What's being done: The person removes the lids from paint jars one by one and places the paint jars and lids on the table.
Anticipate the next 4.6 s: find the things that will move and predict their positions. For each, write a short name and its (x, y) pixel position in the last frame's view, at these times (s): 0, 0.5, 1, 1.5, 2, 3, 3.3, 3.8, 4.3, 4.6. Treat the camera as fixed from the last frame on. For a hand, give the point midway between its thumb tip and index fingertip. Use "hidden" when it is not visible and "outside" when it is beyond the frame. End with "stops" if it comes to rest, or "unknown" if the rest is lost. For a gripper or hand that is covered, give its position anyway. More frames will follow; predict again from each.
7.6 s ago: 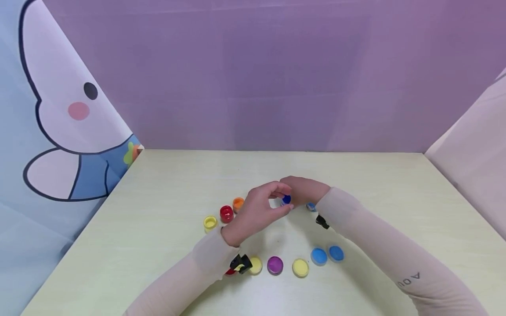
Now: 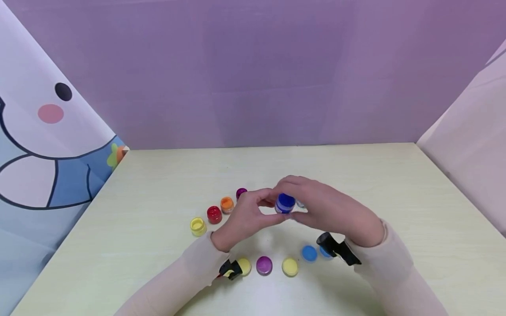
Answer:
dark blue jar lid: (286, 200) (286, 198) (287, 198) (290, 195) (303, 195) (341, 238) (340, 240) (339, 242) (339, 242) hidden
right hand: (280, 209) (281, 202) (281, 203) (285, 199) (296, 200) (336, 243) (335, 245) (304, 199) (281, 204) (281, 203)

